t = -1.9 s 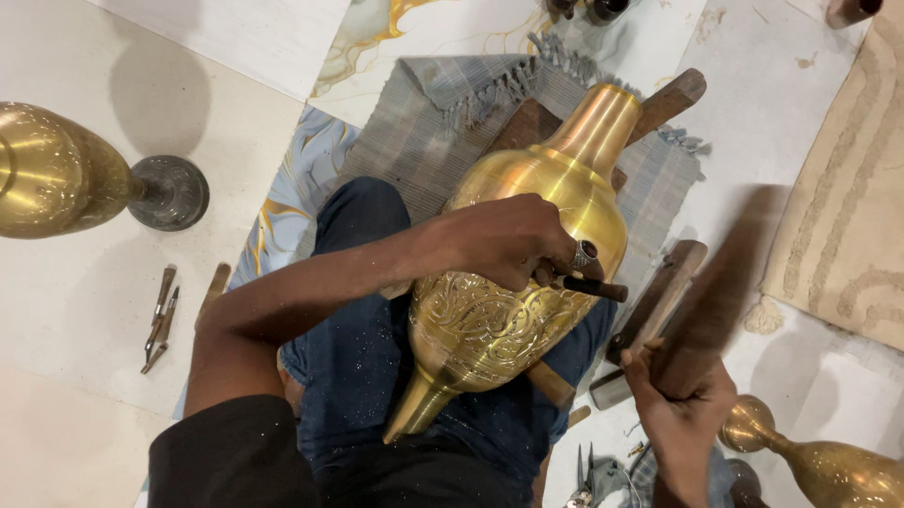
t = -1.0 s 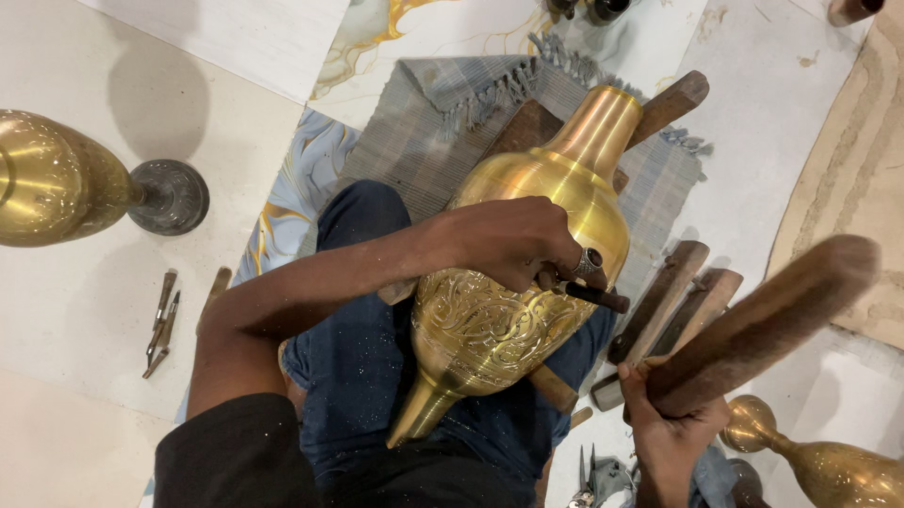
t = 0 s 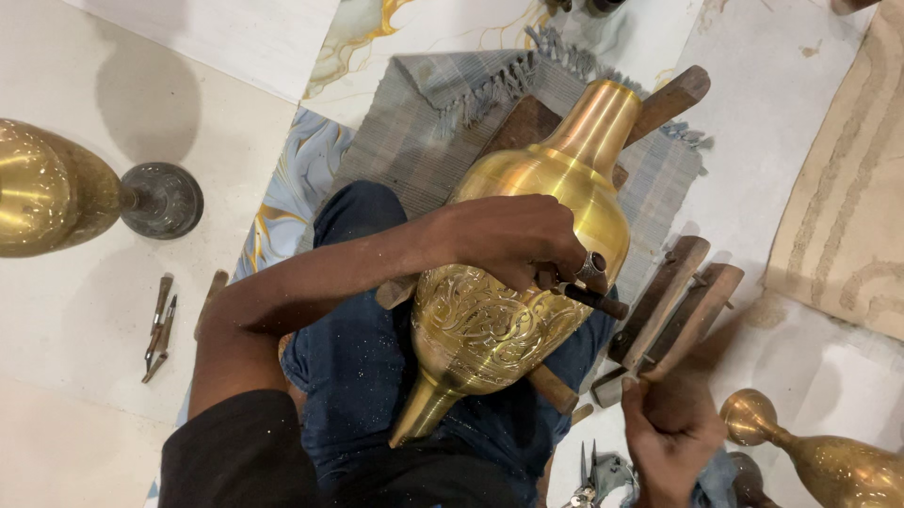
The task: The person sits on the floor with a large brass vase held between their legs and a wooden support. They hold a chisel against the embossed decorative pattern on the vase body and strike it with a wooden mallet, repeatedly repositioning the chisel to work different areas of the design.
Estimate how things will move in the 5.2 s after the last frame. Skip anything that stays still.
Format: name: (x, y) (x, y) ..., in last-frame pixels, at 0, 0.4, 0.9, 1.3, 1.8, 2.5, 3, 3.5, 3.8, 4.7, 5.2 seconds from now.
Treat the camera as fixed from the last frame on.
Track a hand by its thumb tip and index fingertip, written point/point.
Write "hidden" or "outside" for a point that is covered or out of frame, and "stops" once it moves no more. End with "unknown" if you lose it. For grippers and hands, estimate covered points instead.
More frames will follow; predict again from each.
long wooden mallet stick: (702, 364) (683, 338) (749, 371) (720, 373) (676, 333) (773, 430) (690, 384) (685, 348) (676, 256) (642, 294) (612, 351)
small dark metal chisel: (590, 299) (588, 300) (589, 305) (590, 306) (588, 308) (591, 311) (591, 314) (574, 188) (492, 95) (496, 81) (520, 229)
large engraved brass vase: (518, 261) (518, 261) (518, 261) (518, 261) (518, 261) (518, 261) (518, 261) (518, 261) (518, 264) (519, 278) (513, 281)
left hand: (543, 282)/(564, 279) (542, 287)/(552, 279) (543, 290)/(545, 277) (541, 291)/(548, 277) (547, 294)/(555, 284) (543, 294)/(573, 292) (561, 293)/(558, 286) (567, 211)/(593, 182) (526, 89)/(537, 45) (523, 106)/(532, 66) (490, 234)/(533, 221)
right hand: (624, 384)/(650, 398) (621, 381)/(639, 382) (622, 378)/(647, 384) (610, 380)/(636, 376) (609, 378)/(633, 385) (607, 382)/(630, 381) (614, 378)/(642, 380) (596, 381)/(615, 379) (589, 299)/(610, 261) (573, 315)/(580, 313) (542, 398)/(556, 393)

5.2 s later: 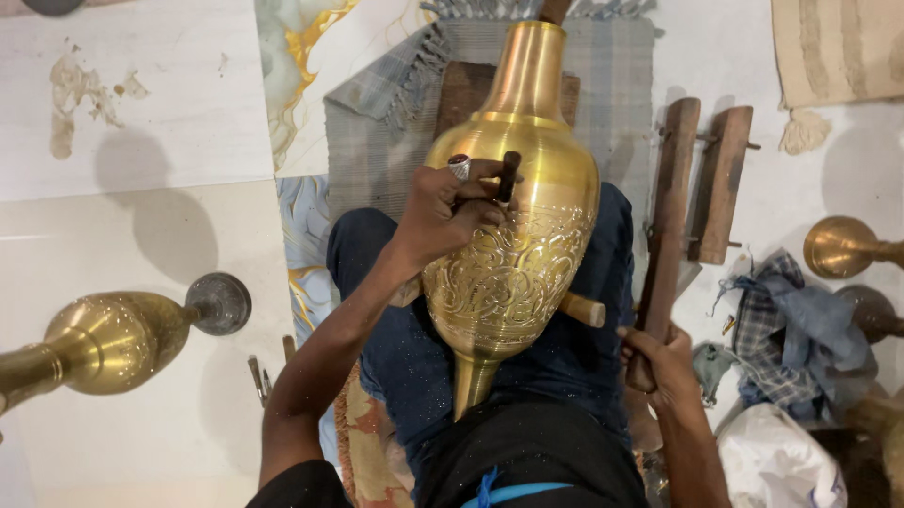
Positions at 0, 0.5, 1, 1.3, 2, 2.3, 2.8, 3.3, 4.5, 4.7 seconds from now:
long wooden mallet stick: (664, 247) (601, 165) (512, 136) (515, 125) (515, 126) (535, 111) (531, 184) (572, 197) (476, 196) (447, 158)
small dark metal chisel: (506, 183) (501, 194) (497, 193) (495, 194) (494, 194) (492, 197) (478, 200) (464, 207) (467, 234) (469, 225)
left hand: (483, 201)/(513, 170) (470, 203)/(502, 174) (476, 199)/(502, 184) (466, 198)/(496, 181) (460, 199)/(500, 176) (462, 209)/(500, 177) (460, 194)/(483, 183) (472, 222)/(481, 205) (461, 234)/(472, 210) (466, 229)/(469, 212)
right hand: (616, 321)/(629, 311) (634, 286)/(651, 241) (619, 244)/(625, 208) (622, 240)/(631, 209) (617, 246)/(630, 216) (606, 247)/(622, 212) (626, 284)/(637, 251) (579, 297)/(602, 273) (606, 238)/(583, 194) (602, 246)/(582, 185)

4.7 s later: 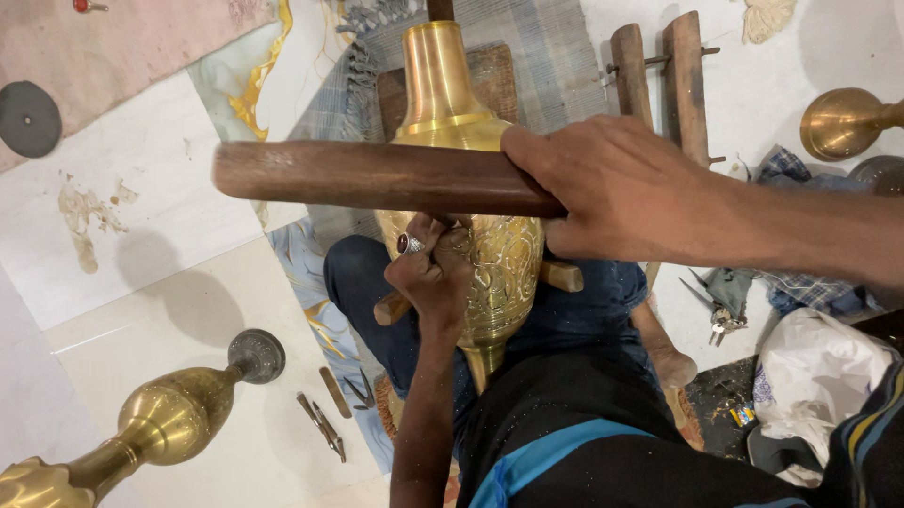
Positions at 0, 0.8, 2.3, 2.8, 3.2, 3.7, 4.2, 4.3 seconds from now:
long wooden mallet stick: (395, 178) (436, 193) (369, 130) (390, 155) (400, 145) (387, 110) (403, 152) (431, 172)
small dark metal chisel: (451, 223) (453, 225) (453, 212) stops
right hand: (568, 212)/(529, 160) (566, 209)/(527, 158) (571, 202)/(543, 169) (571, 195)/(542, 162) (578, 199)/(544, 165) (556, 190)/(545, 155) (559, 206)/(553, 168) (577, 200)/(556, 164)

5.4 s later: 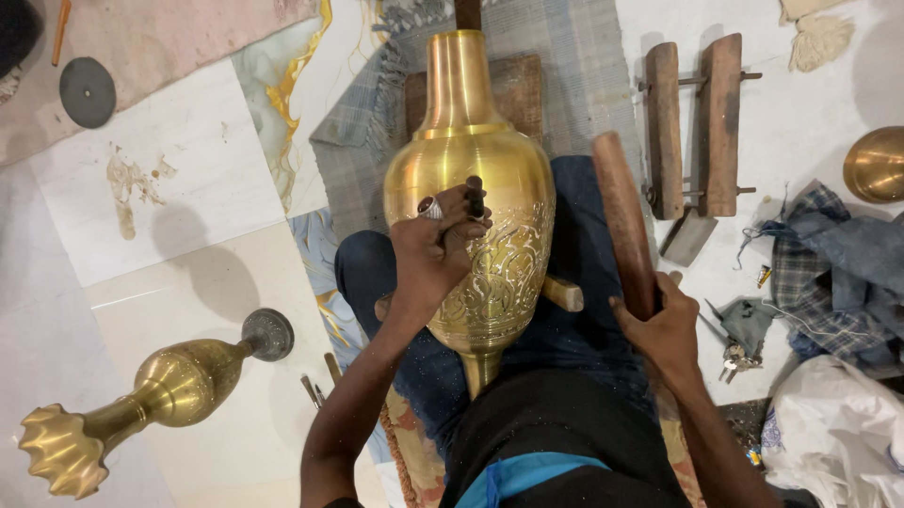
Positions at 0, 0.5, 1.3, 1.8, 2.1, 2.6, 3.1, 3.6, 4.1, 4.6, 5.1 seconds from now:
long wooden mallet stick: (627, 229) (530, 161) (468, 157) (473, 168) (474, 139) (486, 191) (520, 150) (499, 196) (518, 195) (553, 197) (542, 219)
small dark metal chisel: (476, 200) (475, 213) (474, 212) (474, 219) (476, 214) (475, 225) (484, 217) (479, 227) (490, 227) (501, 225) (493, 228)
left hand: (461, 222)/(478, 208) (454, 237)/(457, 241) (452, 245)/(464, 198) (454, 260)/(466, 220) (452, 258)/(447, 256) (457, 254)/(455, 246) (445, 254)/(468, 213) (458, 252)/(456, 235) (450, 247)/(488, 216) (457, 245)/(492, 211) (453, 244)/(477, 231)
right hand: (612, 298)/(637, 275) (596, 252)/(600, 207) (598, 239)/(592, 201) (594, 245)/(597, 207) (597, 245)/(600, 213) (602, 250)/(606, 214) (601, 256)/(608, 221) (595, 264)/(600, 225) (602, 279)/(607, 243) (605, 284)/(616, 264) (606, 290)/(614, 262)

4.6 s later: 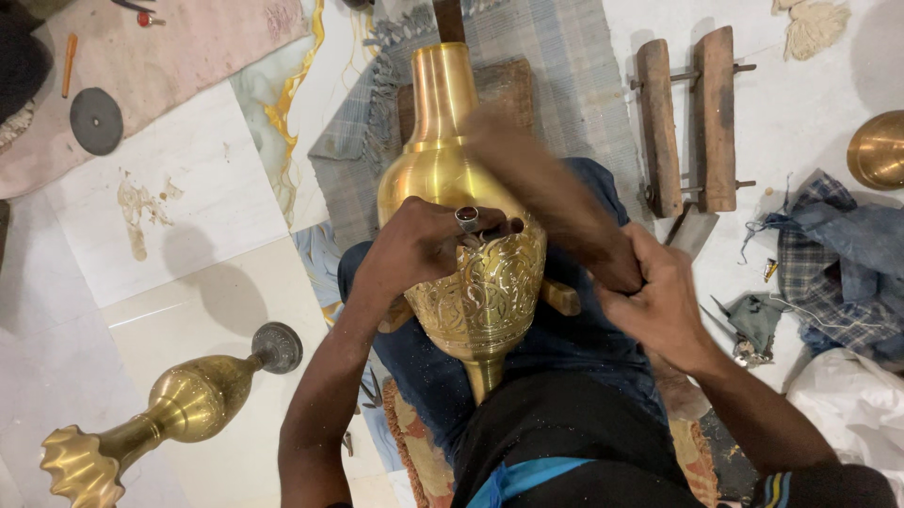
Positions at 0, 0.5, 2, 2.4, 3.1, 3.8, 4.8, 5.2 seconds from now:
long wooden mallet stick: (551, 200) (540, 223) (686, 211) (576, 238) (542, 202) (431, 180) (446, 192) (437, 180)
small dark metal chisel: (499, 231) (492, 234) (506, 229) (493, 219) (465, 213) (455, 221) stops
left hand: (457, 253)/(489, 218) (453, 252)/(476, 237) (457, 246)/(508, 210) (459, 231)/(498, 207) (445, 232)/(460, 204) (439, 241)/(453, 215) (443, 239)/(460, 222) (443, 236)/(441, 245)
right hand: (608, 285)/(618, 265) (608, 291)/(615, 262) (613, 296)/(632, 280) (611, 315)/(626, 297) (576, 287)/(590, 250) (565, 217)/(546, 171) (579, 220)/(560, 193) (568, 223)/(558, 183)

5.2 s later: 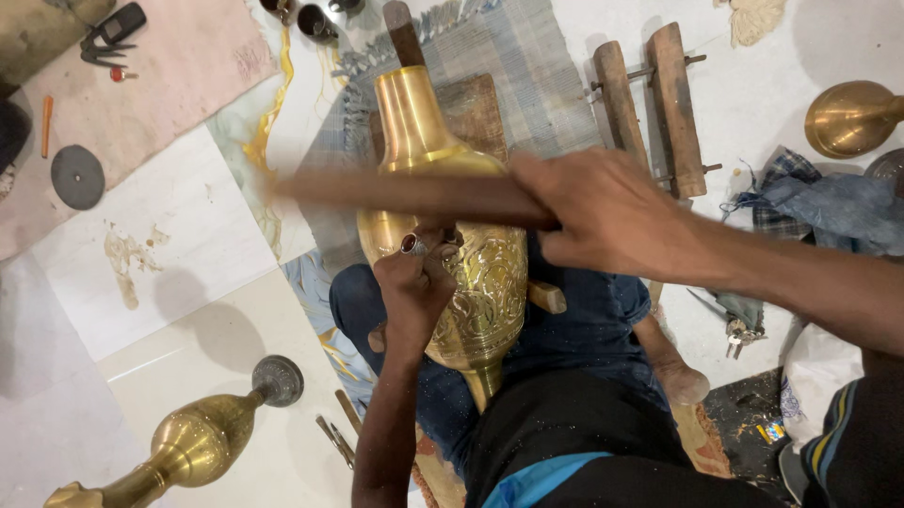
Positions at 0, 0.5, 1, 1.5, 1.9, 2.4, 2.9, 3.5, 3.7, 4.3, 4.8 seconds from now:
long wooden mallet stick: (417, 196) (432, 204) (424, 193) (429, 164) (384, 168) (353, 160) (390, 195) (367, 151) (369, 131) (408, 195) (410, 167)
small dark metal chisel: (448, 236) (451, 238) (453, 235) (444, 225) (434, 226) (433, 226) (437, 230) (440, 223) (443, 222) (448, 227) (452, 218)
left hand: (431, 251)/(430, 260) (436, 247)/(437, 261) (437, 248)/(436, 262) (432, 238)/(441, 230) (430, 248)/(436, 227) (425, 247)/(428, 225) (423, 250)/(438, 233) (428, 248)/(435, 232) (431, 241)/(440, 233) (432, 248)/(440, 227) (438, 256)/(441, 218)
right hand: (549, 223)/(535, 186) (558, 227)/(552, 196) (562, 238)/(550, 204) (543, 216)/(535, 183) (541, 215)/(517, 175) (517, 220)/(499, 170) (519, 215)/(491, 165) (529, 217)/(515, 180) (538, 211)/(524, 187) (545, 221)/(522, 170) (545, 207)/(533, 178)

